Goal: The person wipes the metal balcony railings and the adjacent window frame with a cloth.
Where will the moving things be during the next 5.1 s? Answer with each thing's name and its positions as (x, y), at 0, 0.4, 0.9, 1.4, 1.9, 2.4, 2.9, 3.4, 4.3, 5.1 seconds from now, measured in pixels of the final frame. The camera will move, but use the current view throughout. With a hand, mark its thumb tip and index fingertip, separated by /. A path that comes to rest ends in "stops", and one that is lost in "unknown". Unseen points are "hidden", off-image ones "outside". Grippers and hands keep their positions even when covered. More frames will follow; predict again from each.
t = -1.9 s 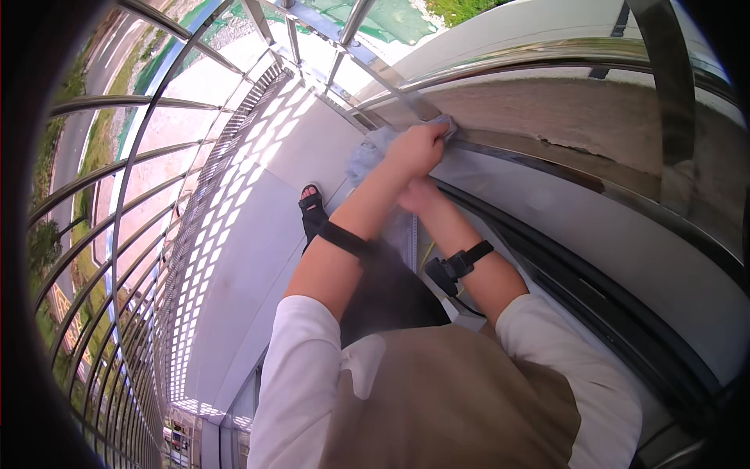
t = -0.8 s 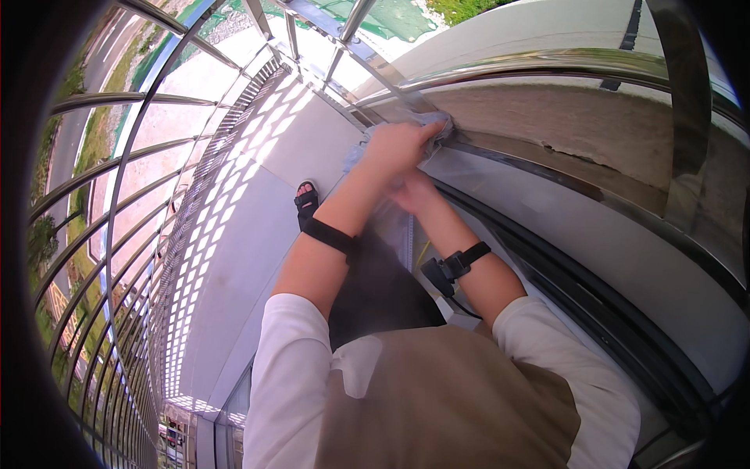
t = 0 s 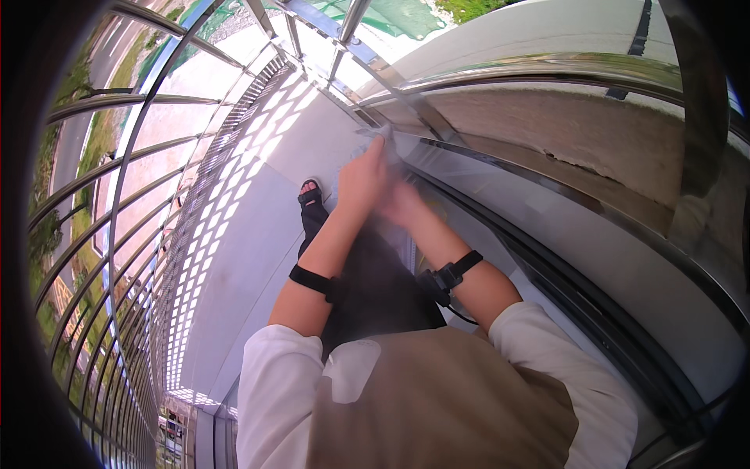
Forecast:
light blue-gray cloth: (377, 152) (386, 126) (374, 137) (366, 158) (380, 124) (372, 183) (374, 131) (368, 125) (373, 125) (361, 134)
left hand: (384, 154)/(385, 136) (417, 139)/(428, 113) (401, 127)/(412, 100) (407, 141)/(418, 122) (423, 135)/(422, 112) (375, 178)/(363, 161) (375, 140)/(372, 120) (376, 135)/(378, 117) (385, 142)/(394, 126) (394, 136)/(392, 119)
right hand: (383, 168)/(373, 167) (397, 155)/(384, 148) (390, 149)/(379, 151) (394, 167)/(384, 164) (409, 130)/(386, 127) (382, 180)/(372, 179) (380, 141)/(373, 140) (376, 135)/(368, 135) (380, 144)/(378, 143) (377, 139)/(374, 139)

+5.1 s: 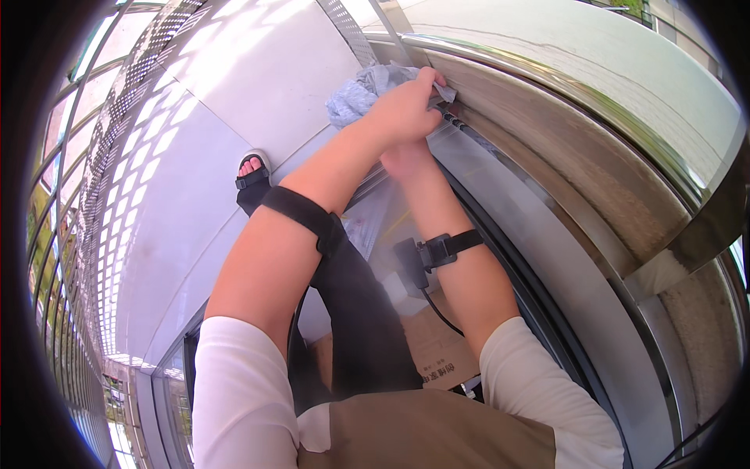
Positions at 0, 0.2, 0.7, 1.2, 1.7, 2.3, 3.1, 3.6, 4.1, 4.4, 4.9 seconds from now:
light blue-gray cloth: (369, 91) (367, 95) (329, 116) (370, 89) (368, 99) (340, 131) (318, 163) (312, 177) (346, 171) (347, 167) (348, 162)
left hand: (434, 117)/(437, 85) (437, 110)/(434, 82) (381, 118)/(371, 98) (425, 115)/(427, 82) (425, 111)/(419, 89) (297, 110)/(288, 112) (275, 160)/(269, 168) (212, 171)/(226, 176) (283, 199)/(269, 188) (287, 204)/(281, 162) (268, 222)/(272, 186)
right hand: (396, 107)/(387, 103) (393, 105)/(384, 104) (354, 127)/(348, 127) (397, 109)/(384, 104) (383, 120)/(373, 115) (371, 135)/(361, 140) (357, 165)/(368, 157) (379, 176)/(372, 164) (391, 176)/(404, 174) (392, 172)/(409, 169) (394, 169)/(388, 160)

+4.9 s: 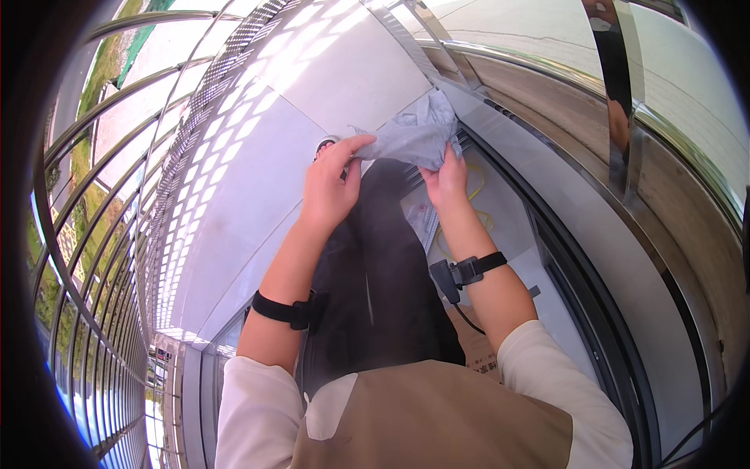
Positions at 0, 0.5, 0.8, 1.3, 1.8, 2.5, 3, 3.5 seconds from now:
light blue-gray cloth: (416, 132) (420, 143) (423, 135) (433, 148) (434, 95) (442, 75) (433, 65) (414, 100)
left hand: (364, 165)/(370, 140) (395, 214)/(417, 189) (394, 177)/(378, 158) (414, 162)/(413, 163) (457, 110)/(465, 98) (452, 93)/(466, 76) (444, 80)/(453, 64) (425, 108)/(421, 99)
right hand: (449, 142)/(445, 137) (446, 135)/(426, 125) (450, 135)/(430, 121) (455, 154)/(448, 142) (452, 109)/(441, 100) (452, 89)/(443, 82) (447, 84)/(433, 75) (433, 113)/(423, 110)

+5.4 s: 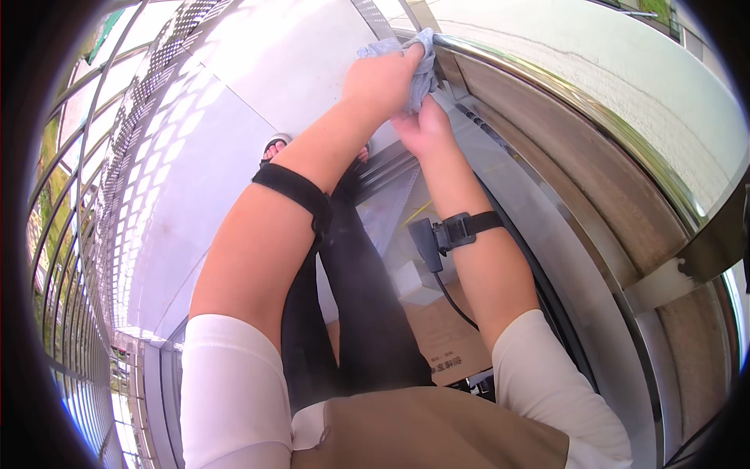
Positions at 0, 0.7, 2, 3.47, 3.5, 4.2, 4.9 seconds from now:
light blue-gray cloth: (404, 64) (409, 68) (415, 85) outside outside hidden hidden
left hand: (403, 73)/(413, 54) (423, 90)/(436, 73) (428, 124)/(445, 102) outside outside unknown
right hand: (421, 89)/(406, 79) (430, 96)/(415, 87) (429, 111)/(417, 103) outside outside unknown

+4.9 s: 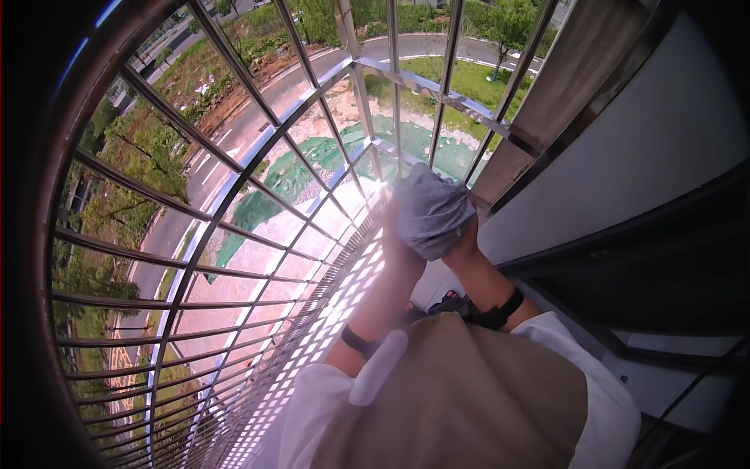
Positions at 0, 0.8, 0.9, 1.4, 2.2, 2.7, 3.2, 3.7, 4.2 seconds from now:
light blue-gray cloth: (434, 211) (470, 146) (492, 63) hidden hidden hidden (571, 163) (506, 249) (473, 264)
left hand: (404, 202)/(417, 185) (469, 165)/(454, 120) (494, 95)/(469, 40) unknown
right hand: (467, 193)/(435, 180) (489, 194)/(476, 191) (498, 210)/(486, 213) (531, 235)/(525, 241) (532, 250)/(529, 247) (500, 267)/(498, 269) (459, 295)/(457, 296) (486, 333)/(483, 335) (493, 339)/(492, 341)

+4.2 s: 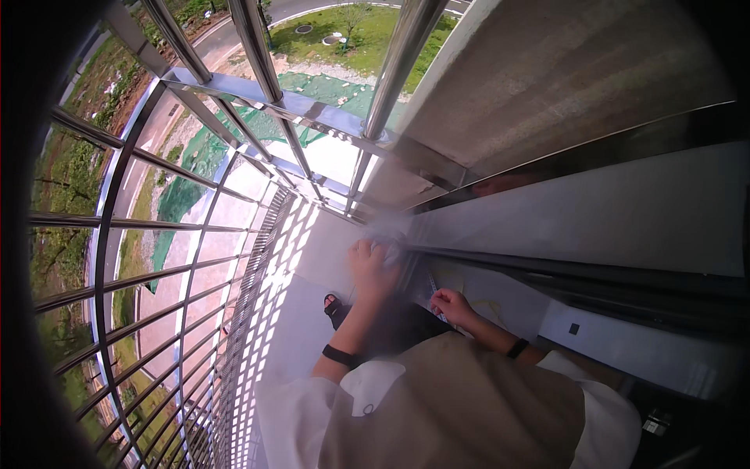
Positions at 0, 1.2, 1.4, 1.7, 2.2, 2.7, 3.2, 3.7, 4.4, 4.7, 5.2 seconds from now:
light blue-gray cloth: (384, 238) (397, 226) (391, 228) (384, 229) (349, 256) (302, 265) (287, 288) (287, 305) (274, 317) (257, 353) (252, 335)
left hand: (393, 263)/(385, 246) (401, 224)/(388, 226) (390, 224)/(386, 228) (381, 226)/(378, 231) (334, 254)/(342, 251) (280, 276)/(288, 261) (250, 314)/(251, 292) (240, 333)/(257, 312) (229, 331)/(240, 307) (280, 343)/(274, 310) (292, 352)/(283, 326)
right hand: (431, 300)/(430, 302) (431, 306)/(429, 307) (427, 302)/(424, 297) (431, 295)/(430, 294) (418, 314)/(419, 315) (367, 296)/(366, 301) (328, 277)/(315, 267) (333, 255)/(306, 251) (304, 271)/(268, 273) (265, 396)/(238, 384) (281, 316)/(269, 292)

